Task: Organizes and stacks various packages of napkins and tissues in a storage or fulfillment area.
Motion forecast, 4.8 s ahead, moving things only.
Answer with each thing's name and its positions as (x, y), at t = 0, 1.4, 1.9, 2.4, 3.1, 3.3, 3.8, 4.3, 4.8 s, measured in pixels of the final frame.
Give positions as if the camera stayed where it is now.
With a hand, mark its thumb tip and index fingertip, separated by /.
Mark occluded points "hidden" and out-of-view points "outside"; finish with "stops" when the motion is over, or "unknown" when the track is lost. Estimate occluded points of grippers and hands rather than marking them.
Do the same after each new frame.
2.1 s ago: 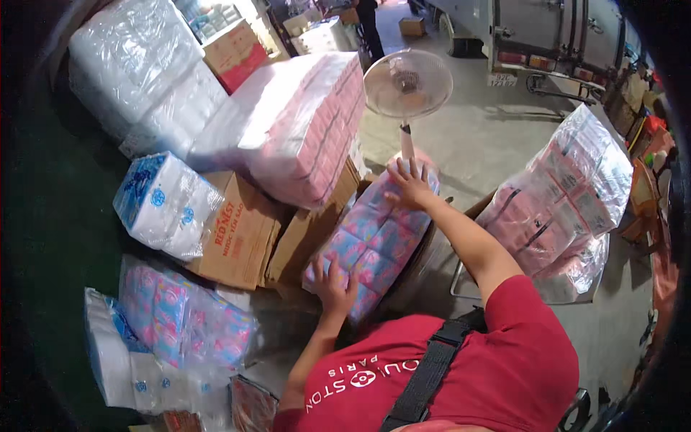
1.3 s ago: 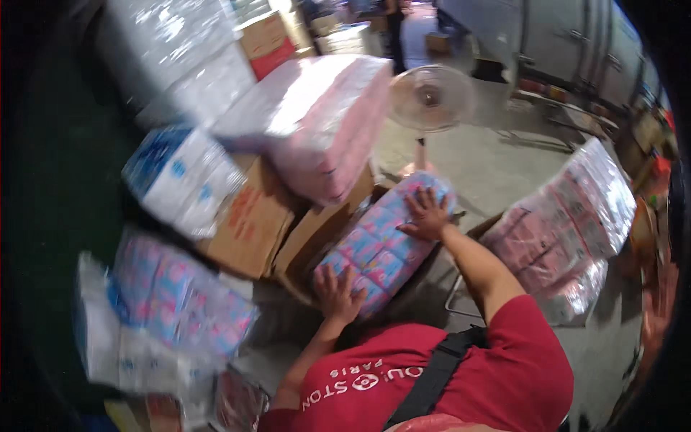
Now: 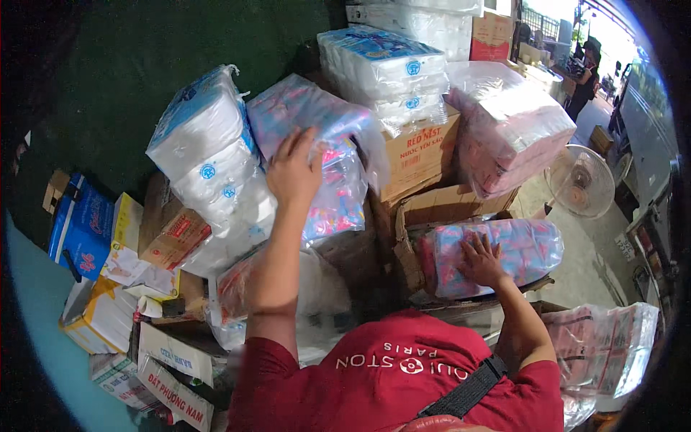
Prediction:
pink and blue floral tissue pack: (315, 122) (489, 236) (485, 255) (498, 253) (498, 251) (500, 253) (497, 256) (500, 252) (493, 258)
left hand: (323, 148)/(313, 131) (373, 225)/(399, 225) (424, 255)/(418, 238) (485, 279)/(492, 249) (480, 275)/(485, 246) (489, 267)/(494, 234) (484, 265)/(483, 235) (478, 268)/(481, 237) (465, 276)/(468, 247)
right hand: (458, 265)/(465, 240) (558, 234)/(554, 226) (541, 244)/(560, 232) (536, 220)/(551, 211) (523, 226)/(536, 213) (501, 236)/(513, 217) (492, 241)/(502, 224) (532, 227)/(542, 213) (537, 238)/(551, 224)

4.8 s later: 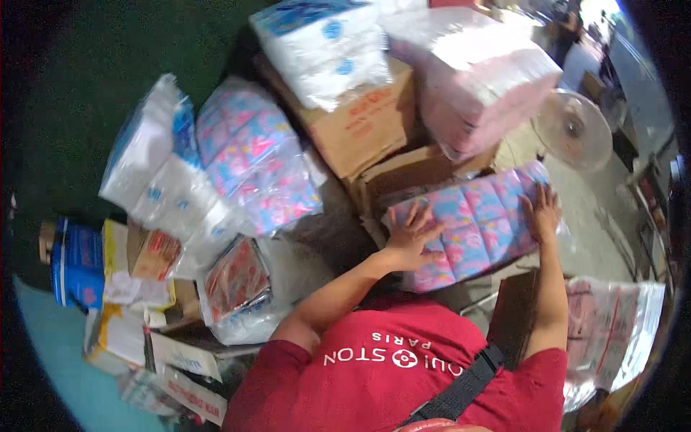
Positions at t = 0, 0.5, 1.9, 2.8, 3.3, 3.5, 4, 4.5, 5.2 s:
pink and blue floral tissue pack: (254, 154) (259, 148) (378, 146) (473, 216) (467, 214) (467, 215) (468, 215) (470, 207) (470, 206)
left hand: (438, 252)/(439, 220) (261, 183)/(244, 161) (237, 208)/(256, 188) (400, 242)/(392, 215) (465, 246)/(469, 205) (461, 249)/(466, 208) (456, 249)/(462, 208) (448, 239)/(455, 203) (447, 238)/(450, 201)
right hand: (524, 200)/(540, 183) (461, 221)/(464, 187) (450, 142)/(447, 113) (556, 177)/(568, 156) (530, 186)/(550, 169) (529, 186)/(548, 169) (527, 186)/(548, 171) (524, 183)/(546, 167) (523, 182)/(544, 167)

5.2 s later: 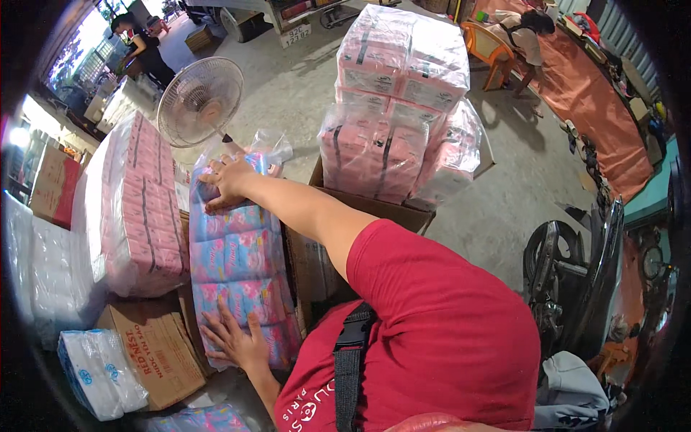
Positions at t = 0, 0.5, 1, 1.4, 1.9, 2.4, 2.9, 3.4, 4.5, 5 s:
pink and blue floral tissue pack: (238, 259) (239, 259) (238, 259) (237, 262) (235, 266) (233, 274) (232, 274) (236, 267) stops
right hand: (210, 212)/(203, 176) (208, 214)/(201, 178) (208, 214)/(200, 179) (207, 216)/(200, 180) (212, 210)/(205, 176) (213, 201)/(208, 171) (236, 161)/(244, 135) (237, 199)/(262, 165) (235, 204)/(257, 169) (246, 203)/(262, 170)

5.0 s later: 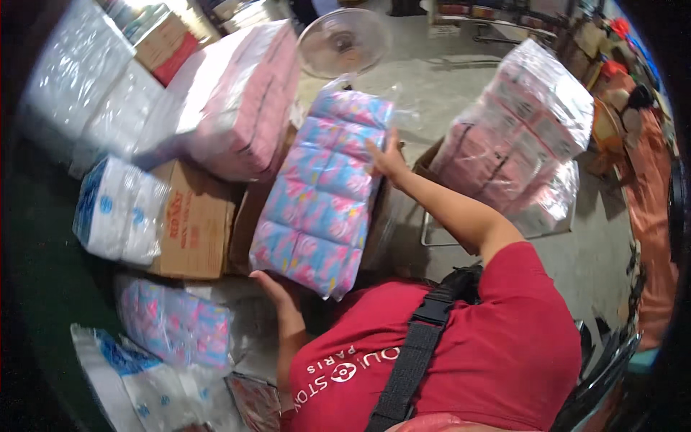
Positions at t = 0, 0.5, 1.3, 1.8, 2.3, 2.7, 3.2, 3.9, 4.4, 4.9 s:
pink and blue floral tissue pack: (175, 322) (175, 322) (175, 322) (175, 322) (175, 322) (174, 322) (172, 322) (196, 319) (224, 297) (260, 192)
left hand: (246, 279)/(263, 256) (262, 248)/(242, 246) (333, 243)/(306, 222) (174, 264)/(161, 257) (185, 319)/(152, 317) (176, 323)/(151, 318) (154, 322)/(137, 318) (251, 359)/(244, 352) (213, 382)/(205, 353) (219, 325)/(195, 300)
right hand: (359, 145)/(384, 127) (339, 227)/(336, 187) (298, 208)/(285, 187) (302, 205)/(290, 184) unknown

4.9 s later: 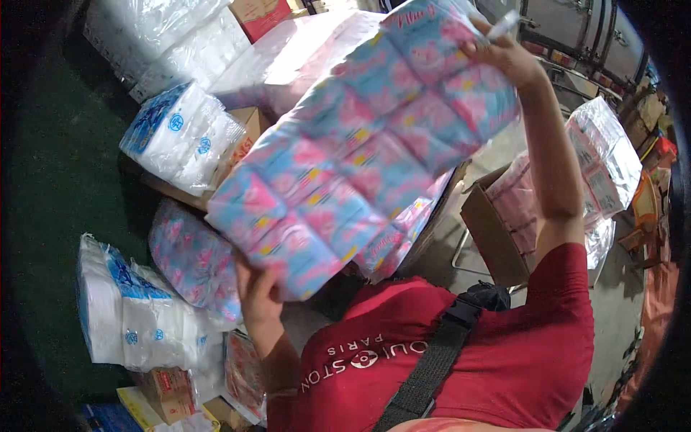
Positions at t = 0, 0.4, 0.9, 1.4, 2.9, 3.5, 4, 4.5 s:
pink and blue floral tissue pack: (362, 151) (388, 178) stops
blue airplane-print tissue pack: (167, 126) (167, 126) (167, 126) (167, 126) (165, 129) (178, 156) (193, 226) (199, 232)
left hand: (261, 269)/(241, 238) (349, 252)/(320, 224) (310, 219)/(281, 210) (312, 210)/(310, 201) (175, 137)/(155, 127) (197, 207)/(169, 194) (241, 328)/(211, 319) (265, 338)/(233, 338)
right hand: (461, 48)/(447, 27) (431, 104)/(437, 89) (462, 97)/(474, 85) (461, 104)/(469, 100) (391, 223)/(364, 188) (279, 125)/(277, 123) (212, 144)/(201, 177) (197, 234)/(208, 181)

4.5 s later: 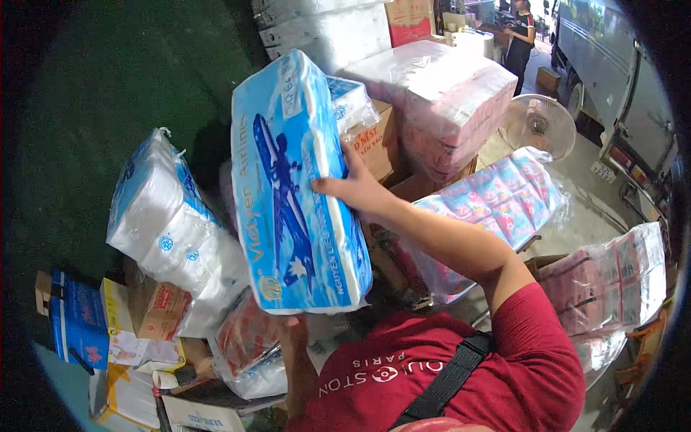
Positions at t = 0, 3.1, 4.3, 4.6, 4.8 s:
blue airplane-print tissue pack: (297, 184) (233, 347) (261, 334) stops
left hand: (300, 308)/(266, 293) (212, 330)/(194, 320) (165, 174)/(144, 160) (150, 167)/(142, 162) (130, 165)/(125, 164)
right hand: (316, 183)/(336, 145) (321, 334)/(321, 316) (463, 330)/(444, 297) (493, 309)/(476, 274) (506, 295)/(488, 261)

